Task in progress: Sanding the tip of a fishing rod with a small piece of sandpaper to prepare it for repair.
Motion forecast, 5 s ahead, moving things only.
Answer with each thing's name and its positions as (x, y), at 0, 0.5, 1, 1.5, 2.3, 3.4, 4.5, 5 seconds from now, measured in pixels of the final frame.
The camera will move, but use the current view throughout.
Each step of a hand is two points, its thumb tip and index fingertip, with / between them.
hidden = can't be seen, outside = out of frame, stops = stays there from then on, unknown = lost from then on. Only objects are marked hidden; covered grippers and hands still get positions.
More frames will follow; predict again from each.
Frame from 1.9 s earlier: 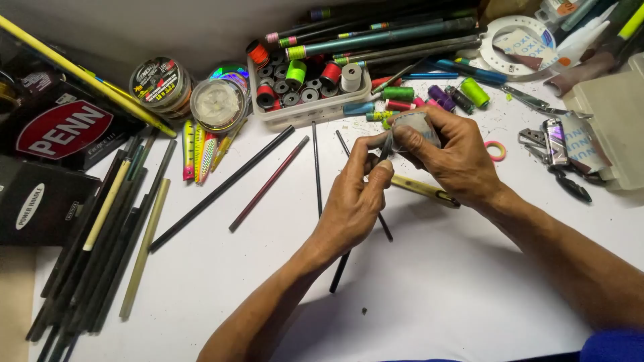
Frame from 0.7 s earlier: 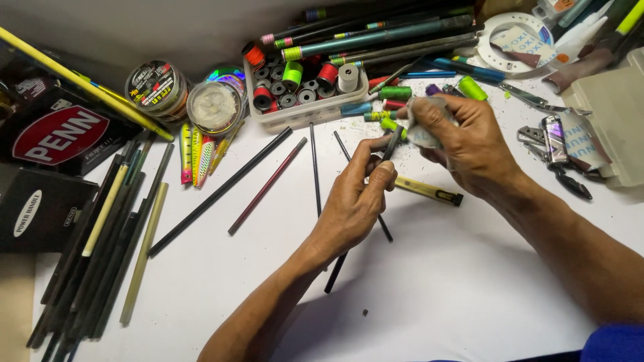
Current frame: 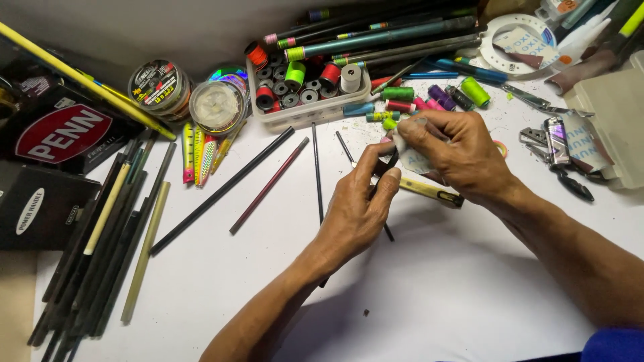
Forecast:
black fishing rod section: (362, 213) (362, 212) (369, 202) (365, 202) (357, 201) (330, 192) (322, 191) (319, 190)
small piece of brown sandpaper: (416, 148) (414, 149) (431, 133) (442, 130) (434, 132) (394, 130) (392, 123) (390, 126)
left hand: (395, 170)/(401, 148) (394, 171)/(400, 152) (396, 171)/(400, 156) (392, 172)/(396, 154) (395, 162)/(398, 164) (378, 149)/(376, 148) (384, 152)/(377, 149) (379, 150)/(372, 146)
right hand: (399, 127)/(391, 132) (401, 124)/(397, 143) (422, 101)/(410, 120) (433, 89)/(423, 121) (426, 102)/(422, 133) (399, 149)/(383, 120) (399, 146)/(376, 111) (396, 146)/(376, 113)

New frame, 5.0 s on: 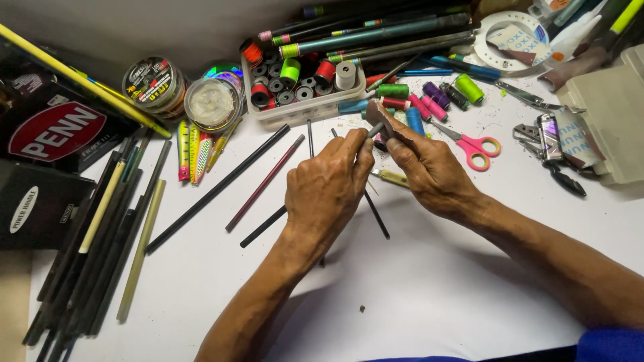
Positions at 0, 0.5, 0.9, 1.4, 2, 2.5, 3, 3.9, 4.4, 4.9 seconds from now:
small piece of brown sandpaper: (382, 121) (380, 118) (383, 117) (404, 107) (385, 123) (384, 120) (383, 119) (387, 123) (382, 119) (385, 118)
left hand: (372, 144)/(365, 141) (367, 138)/(361, 139) (374, 148)/(367, 147) (368, 142)/(361, 139) (376, 151)/(371, 144) (375, 150)/(368, 141) (376, 145)/(368, 150) (356, 136)/(352, 141) (368, 143)/(360, 145) (373, 145)/(367, 142)
right hand: (389, 140)/(369, 108) (391, 139)/(373, 104) (392, 138)/(373, 103) (413, 113)/(392, 89) (394, 141)/(372, 108) (391, 139)/(372, 107) (393, 137)/(373, 98) (392, 139)/(372, 107) (389, 142)/(369, 104) (391, 141)/(371, 101)

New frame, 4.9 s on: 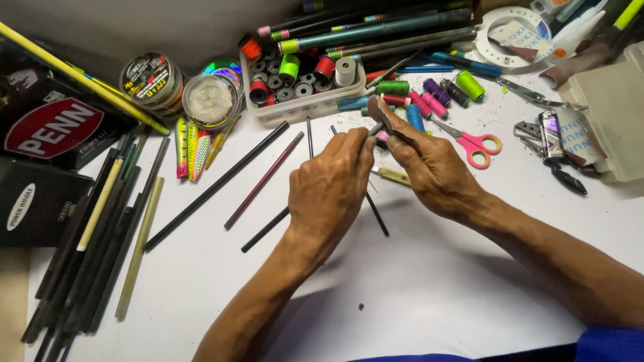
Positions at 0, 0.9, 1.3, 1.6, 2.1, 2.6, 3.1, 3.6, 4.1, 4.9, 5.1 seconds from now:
black fishing rod section: (313, 187) (312, 186) (310, 187) (316, 188) (311, 179) (310, 183) (311, 187) (312, 186) (312, 184) (302, 177) (310, 182)
small piece of brown sandpaper: (384, 115) (383, 118) (383, 117) (387, 113) (401, 105) (384, 116) (382, 117) (382, 112) (383, 113) (403, 102) (382, 114)
right hand: (390, 138)/(370, 98) (392, 137)/(370, 100) (391, 137)/(369, 99) (393, 135)/(372, 93) (407, 122)/(387, 82) (389, 132)/(369, 93) (389, 137)/(367, 100) (394, 138)/(374, 99) (392, 135)/(372, 98) (399, 134)/(378, 96) (394, 134)/(371, 96)

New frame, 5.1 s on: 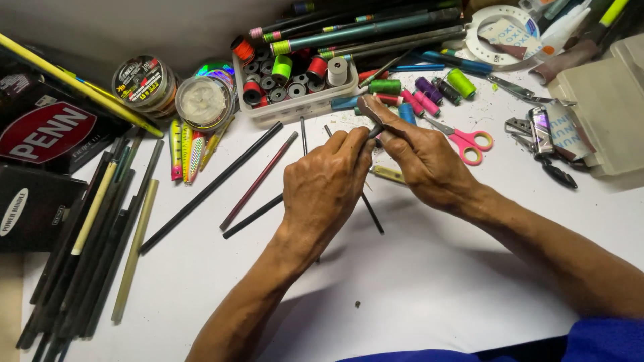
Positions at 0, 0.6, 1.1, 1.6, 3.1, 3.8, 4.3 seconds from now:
black fishing rod section: (304, 182) (297, 183) (300, 185) (301, 183) (295, 174) (305, 177) (307, 157)
small piece of brown sandpaper: (374, 113) (374, 117) (372, 113) (375, 113) (391, 109) (385, 122) (404, 113)
left hand: (371, 143)/(364, 139) (360, 136)/(355, 129) (363, 138)/(358, 125) (364, 137)/(361, 123) (358, 129)/(352, 126) (365, 138)/(356, 129) (353, 138)/(342, 110)
right hand: (386, 132)/(363, 95) (383, 137)/(362, 104) (382, 134)/(363, 99) (384, 137)/(362, 107) (399, 128)/(380, 96) (370, 122)/(355, 105) (379, 105)/(370, 102)

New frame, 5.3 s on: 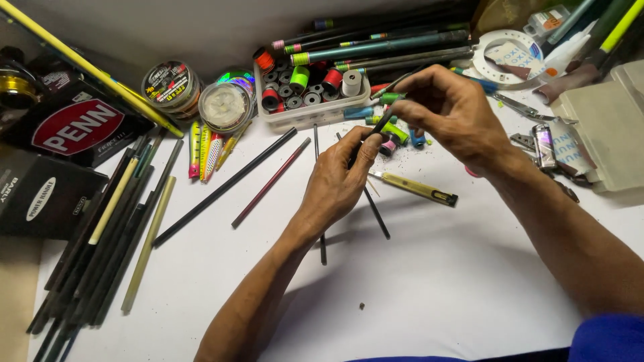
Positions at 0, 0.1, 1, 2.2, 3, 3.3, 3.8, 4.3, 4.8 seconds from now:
black fishing rod section: (350, 166) (355, 164) (366, 153) (443, 88) (352, 105) (361, 149) (369, 166) (372, 170) (335, 161)
left hand: (379, 137)/(389, 147) (377, 139)/(386, 154) (372, 111)/(399, 120) (382, 163)/(397, 159) (285, 90)/(293, 84) (340, 93)/(343, 75) (368, 110)/(376, 89) (373, 114)/(375, 83) (351, 107)/(362, 96)
right hand: (393, 108)/(394, 95) (392, 92)/(395, 111) (415, 70)/(398, 89) (498, 5)/outside (422, 132)/(420, 128) (371, 217)/(375, 211) (357, 233)/(366, 234) (366, 235)/(374, 239) (403, 164)/(393, 162)

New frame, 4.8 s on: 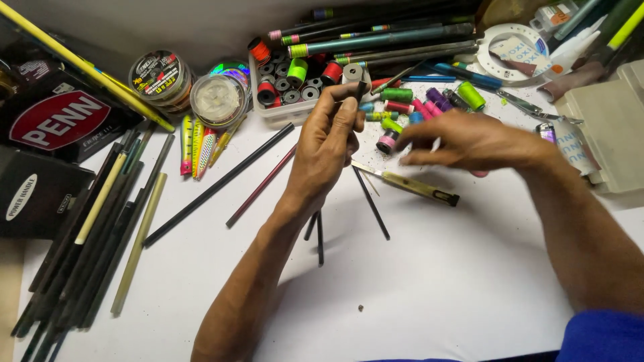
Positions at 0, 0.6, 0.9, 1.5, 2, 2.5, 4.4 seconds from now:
black fishing rod section: (335, 161) (336, 161) (322, 159) (306, 164) stops
small piece of brown sandpaper: (472, 126) (467, 125) (470, 109) (389, 118) (383, 114) stops
left hand: (353, 103)/(365, 91) (381, 123)/(381, 112) (381, 124)/(378, 118) (369, 124)/(370, 118) (372, 130)/(371, 124) (370, 129)/(368, 126) (377, 132)/(372, 130)
right hand: (405, 163)/(394, 161) (461, 133)/(466, 106) (474, 118)/(485, 118) (387, 133)/(374, 129) (387, 136)/(370, 126) (387, 132)/(370, 115) (388, 136)/(373, 117)

